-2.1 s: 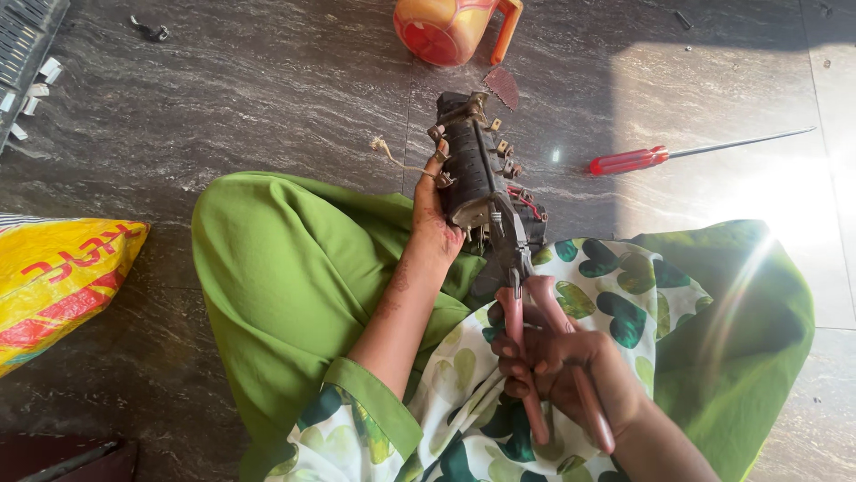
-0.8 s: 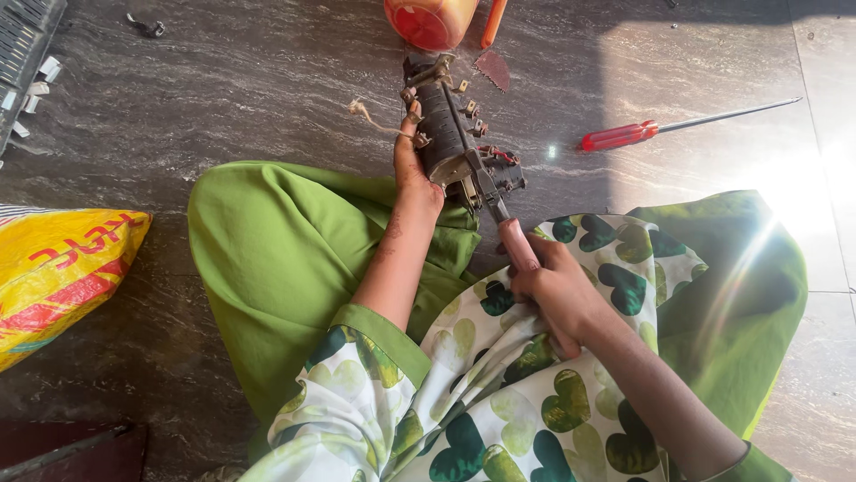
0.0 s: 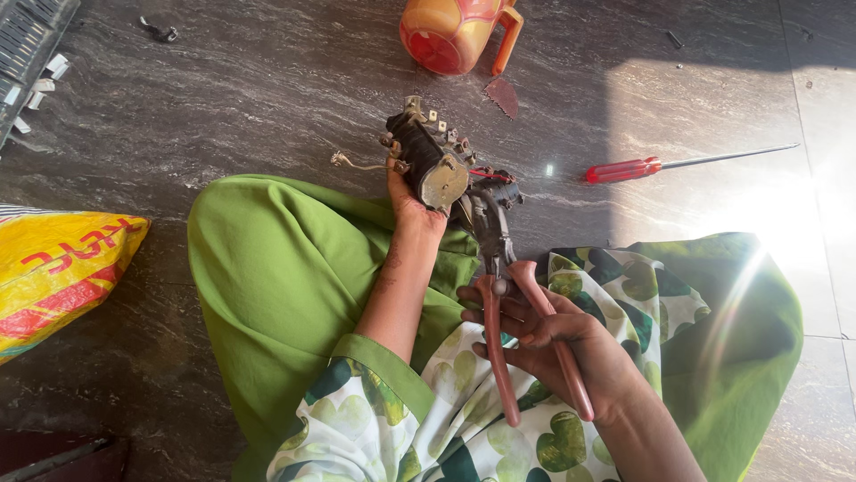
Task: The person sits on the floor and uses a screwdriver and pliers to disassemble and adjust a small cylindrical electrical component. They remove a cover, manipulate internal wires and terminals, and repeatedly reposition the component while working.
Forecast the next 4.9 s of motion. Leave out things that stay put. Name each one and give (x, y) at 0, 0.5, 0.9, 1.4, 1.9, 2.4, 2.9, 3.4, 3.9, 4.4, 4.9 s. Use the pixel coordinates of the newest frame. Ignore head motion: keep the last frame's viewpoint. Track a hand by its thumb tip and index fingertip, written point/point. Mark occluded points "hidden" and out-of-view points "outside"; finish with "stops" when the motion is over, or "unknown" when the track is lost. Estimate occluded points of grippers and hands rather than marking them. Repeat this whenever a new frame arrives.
pink-handled pliers: (507, 278) (483, 250) (482, 245) (481, 243) (510, 249) (490, 251) (481, 246) (491, 261) (482, 300) (486, 258) (486, 254)
left hand: (391, 145)/(421, 131) (397, 142)/(427, 133) (398, 142)/(432, 135) (398, 132)/(434, 123) (405, 137)/(427, 134) (396, 138)/(426, 132) (397, 135)/(430, 127) (407, 132)/(440, 131) (396, 132)/(423, 129) (398, 135)/(429, 126) (398, 136)/(431, 125)
right hand: (540, 340)/(498, 282) (525, 300)/(466, 256) (520, 288)/(458, 245) (497, 285)/(464, 245) (510, 303)/(516, 256) (519, 286)/(482, 246) (522, 289)/(482, 255) (492, 301)/(483, 255) (505, 342)/(474, 298) (512, 299)/(472, 261) (529, 294)/(475, 259)

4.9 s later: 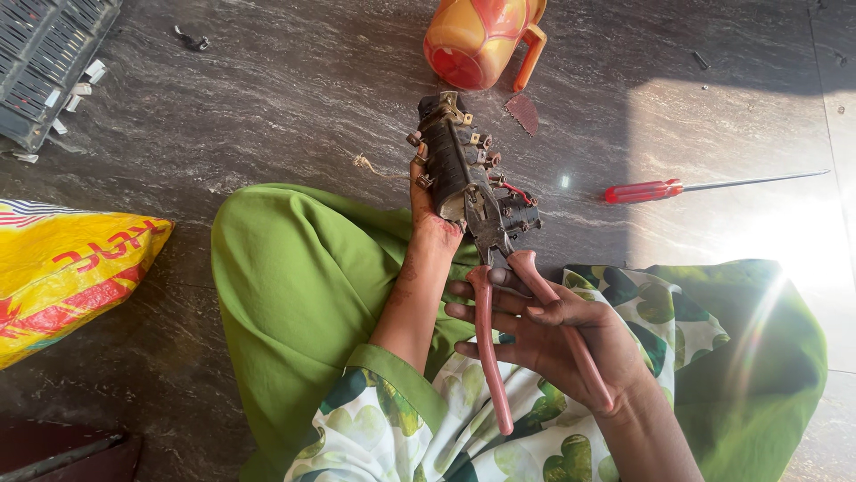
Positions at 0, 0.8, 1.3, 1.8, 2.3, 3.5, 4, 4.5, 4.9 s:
black cylindrical coil with metal terminals: (448, 154) (451, 157) (446, 155) (450, 154) (447, 155) (446, 158) (456, 153) (465, 158) (448, 157)
pink-handled pliers: (502, 272) (515, 308) (503, 279) (516, 273) (499, 303) (506, 300) (498, 278) (533, 283) (584, 234)
left hand: (417, 147)/(450, 137) (423, 146)/(447, 140) (416, 146)/(442, 143) (425, 144)/(449, 147) (414, 147)/(443, 144) (418, 146)/(443, 141) (424, 145)/(453, 142) (439, 143)/(457, 143) (417, 146)/(444, 143)
right hand: (543, 315)/(490, 275) (519, 347)/(511, 298) (545, 324)/(491, 269) (515, 329)/(518, 271) (506, 340)/(485, 294) (517, 336)/(493, 291) (535, 339)/(497, 282) (536, 334)/(546, 274) (571, 269)/(583, 259)

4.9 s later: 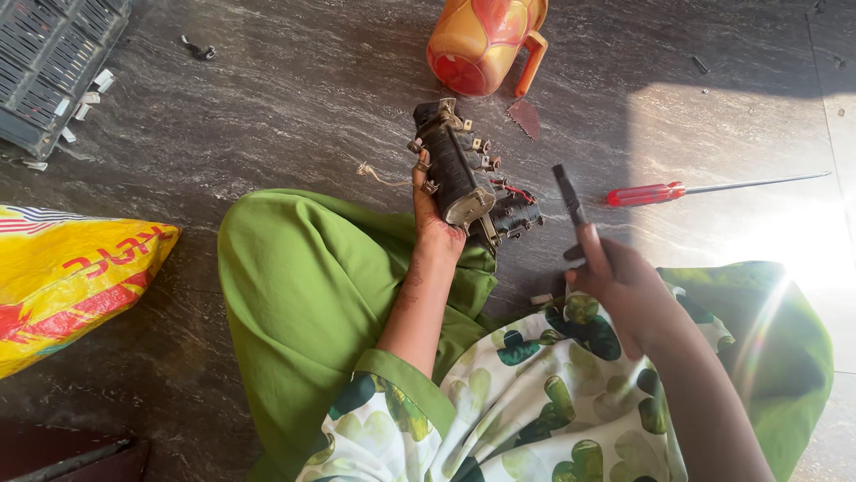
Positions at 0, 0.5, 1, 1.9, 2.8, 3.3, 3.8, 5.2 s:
pink-handled pliers: (587, 237) (594, 204) stops
right hand: (575, 273)/(586, 262) (545, 190)/(552, 181) (489, 185)/(508, 206) (493, 210)/(504, 208) (490, 229)/(492, 204) (493, 219)/(497, 204) (497, 208)/(504, 191) (472, 246)/(480, 239)

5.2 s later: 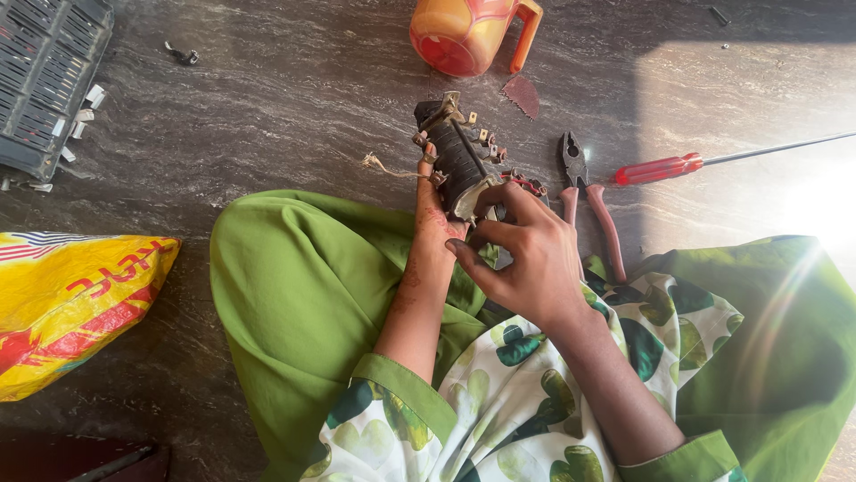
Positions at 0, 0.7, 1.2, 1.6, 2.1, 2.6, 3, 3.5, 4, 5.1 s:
black cylindrical coil with metal terminals: (453, 157) (457, 160) (454, 159) (462, 158) (465, 159) (468, 157) (469, 158) (470, 159) (473, 158) (455, 168)
left hand: (426, 145)/(457, 142) (424, 149)/(457, 149) (424, 148)/(456, 143) (433, 150)/(459, 145) (434, 151)/(460, 148) (440, 148)/(463, 141) (440, 147)/(459, 140) (441, 148)/(461, 139) (444, 146)/(463, 141) (414, 157)/(451, 143)
right hand: (470, 240)/(479, 232) (477, 250)/(482, 204) (490, 222)/(502, 187) (508, 198)/(518, 204) (500, 216)/(504, 195) (515, 198)/(524, 202) (522, 199)/(538, 194) (507, 212)/(534, 200) (526, 210)/(543, 201) (564, 249)/(592, 199)

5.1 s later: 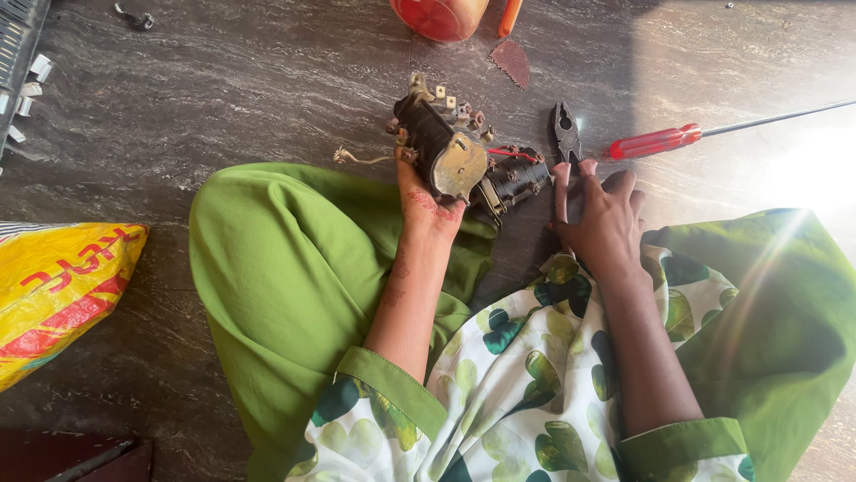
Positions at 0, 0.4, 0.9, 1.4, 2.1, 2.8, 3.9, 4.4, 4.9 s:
pink-handled pliers: (574, 166) (574, 166) (574, 166) (574, 166) (574, 166) (573, 169) (805, 209) (499, 271) (500, 274)
right hand: (554, 226)/(584, 174) (542, 329)/(543, 310) (587, 326)/(572, 309) (740, 425)/(746, 393) (652, 454)/(641, 405) (555, 226)/(596, 166) (779, 189)/(808, 147) (556, 324)/(502, 267) (553, 329)/(500, 269)

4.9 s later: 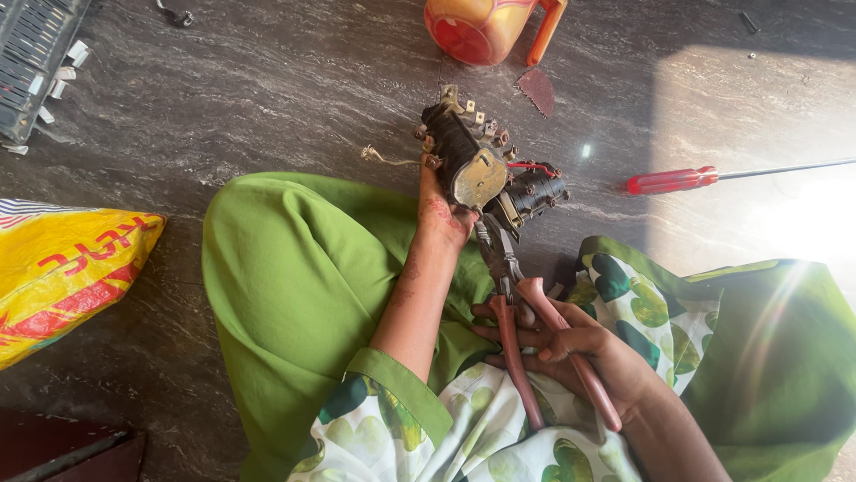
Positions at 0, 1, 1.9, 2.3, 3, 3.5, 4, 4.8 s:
black cylindrical coil with metal terminals: (463, 154) (461, 147) (462, 137) (437, 106) (438, 124) (436, 125) stops
pink-handled pliers: (516, 297) (510, 280) (507, 277) (510, 213) (486, 258) (496, 244) (492, 242) (482, 250)
left hand: (424, 145)/(462, 140) (420, 135)/(463, 127) (424, 127)/(459, 121) (403, 93)/(433, 85) (399, 114)/(440, 106) (393, 112)/(438, 102) (397, 116)/(438, 108) (389, 120)/(434, 107)
right hand: (558, 356)/(508, 290) (549, 330)/(495, 267) (522, 312)/(493, 280) (523, 249)/(526, 227) (522, 290)/(494, 266) (533, 273)/(491, 241) (528, 266)/(485, 239) (483, 251)/(462, 260)

